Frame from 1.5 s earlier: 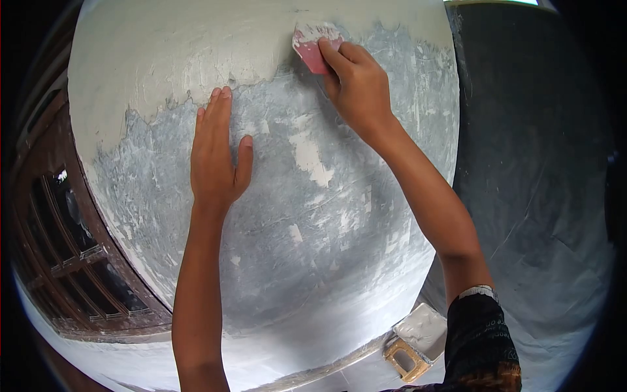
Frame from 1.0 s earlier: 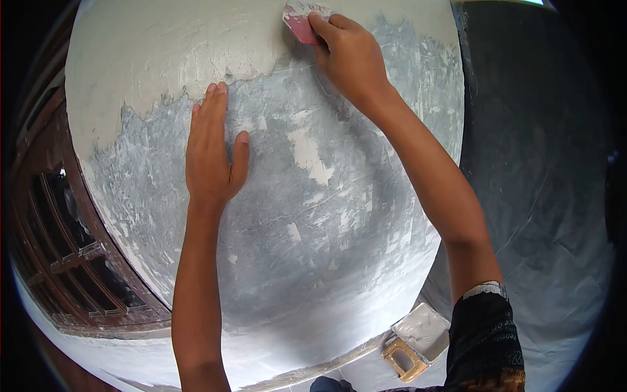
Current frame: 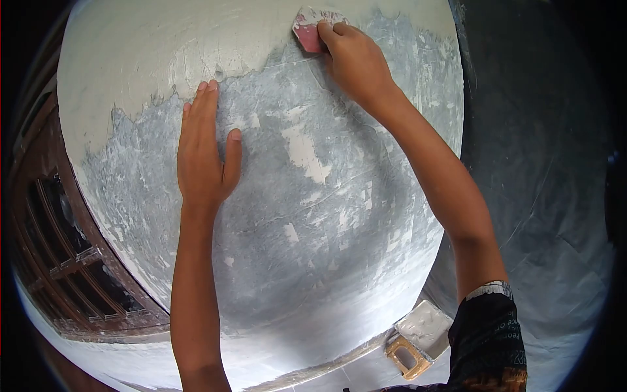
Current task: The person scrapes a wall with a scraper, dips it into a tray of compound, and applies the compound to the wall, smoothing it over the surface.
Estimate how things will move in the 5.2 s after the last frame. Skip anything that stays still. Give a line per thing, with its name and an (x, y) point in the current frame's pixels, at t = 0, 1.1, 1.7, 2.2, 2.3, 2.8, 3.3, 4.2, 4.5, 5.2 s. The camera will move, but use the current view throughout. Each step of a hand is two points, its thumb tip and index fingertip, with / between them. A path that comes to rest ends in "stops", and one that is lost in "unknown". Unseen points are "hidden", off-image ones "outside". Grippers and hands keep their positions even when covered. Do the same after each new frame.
pink plastic scraper: (315, 29) (287, 99) (298, 17) (288, 11) (287, 18) (288, 39) (315, 49) (308, 30) (303, 32) (289, 84)
right hand: (332, 55)/(323, 34) (314, 100)/(301, 78) (313, 43)/(307, 27) (309, 36)/(301, 17) (305, 36)/(302, 23) (309, 63)/(294, 38) (332, 72)/(319, 49) (325, 55)/(313, 30) (321, 66)/(313, 41) (309, 97)/(298, 71)

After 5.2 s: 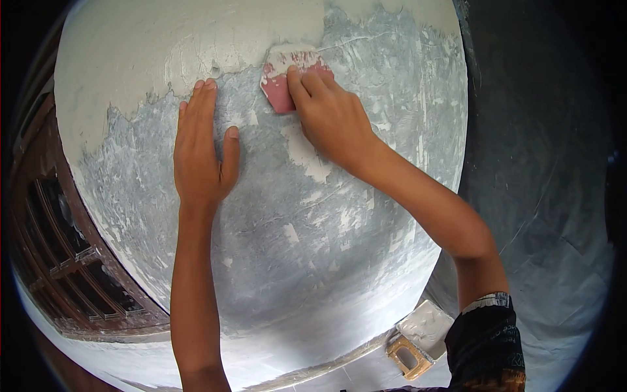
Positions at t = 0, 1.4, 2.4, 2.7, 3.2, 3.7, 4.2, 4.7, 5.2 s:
pink plastic scraper: (288, 79) (319, 61) (277, 110) (318, 11) (296, 15) (283, 64) (292, 77) (278, 88) (272, 94)
right hand: (309, 93)/(297, 66) (334, 78)/(322, 49) (305, 115)/(289, 87) (337, 37)/(332, 21) (316, 40)/(306, 17) (301, 82)/(291, 60) (313, 88)/(299, 60) (302, 92)/(288, 64) (302, 103)/(282, 73)

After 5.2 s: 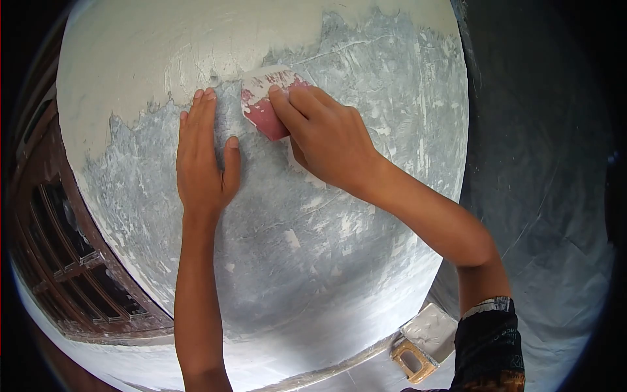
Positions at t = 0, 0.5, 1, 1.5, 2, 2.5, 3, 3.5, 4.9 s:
pink plastic scraper: (269, 102) (285, 83) (291, 55) (307, 29) (310, 30) (301, 15) (315, 11) (302, 21) (288, 4)
left hand: (227, 135)/(213, 94) (228, 135)/(213, 94) (227, 135)/(212, 95) (228, 135)/(213, 94) (228, 135)/(214, 94) (226, 135)/(213, 94) (223, 135)/(213, 95) (223, 137)/(214, 96) (196, 158)/(187, 116)
right hand: (300, 110)/(278, 81) (318, 97)/(304, 72) (318, 76)/(304, 49) (332, 62)/(314, 31) (327, 63)/(316, 32) (322, 47)/(308, 19) (327, 41)/(320, 21) (318, 51)/(309, 30) (294, 35)/(291, 22)

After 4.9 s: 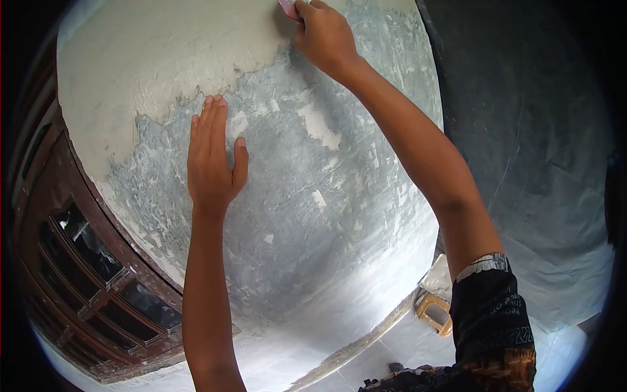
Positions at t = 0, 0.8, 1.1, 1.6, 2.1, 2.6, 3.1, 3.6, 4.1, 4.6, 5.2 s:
pink plastic scraper: (291, 7) (291, 54) (309, 31) (307, 34) (299, 45) (371, 141) (443, 195) (456, 265) (439, 299) (446, 306) (451, 296)
right hand: (298, 31)/(295, 21) (312, 69)/(301, 50) (319, 53)/(312, 38) (319, 55)/(314, 43) (317, 64)/(308, 46) (376, 148)/(370, 158) (447, 198)/(441, 202) (460, 270)/(458, 269) (441, 302)/(439, 300) (445, 309)/(444, 311) (455, 295)/(454, 295)

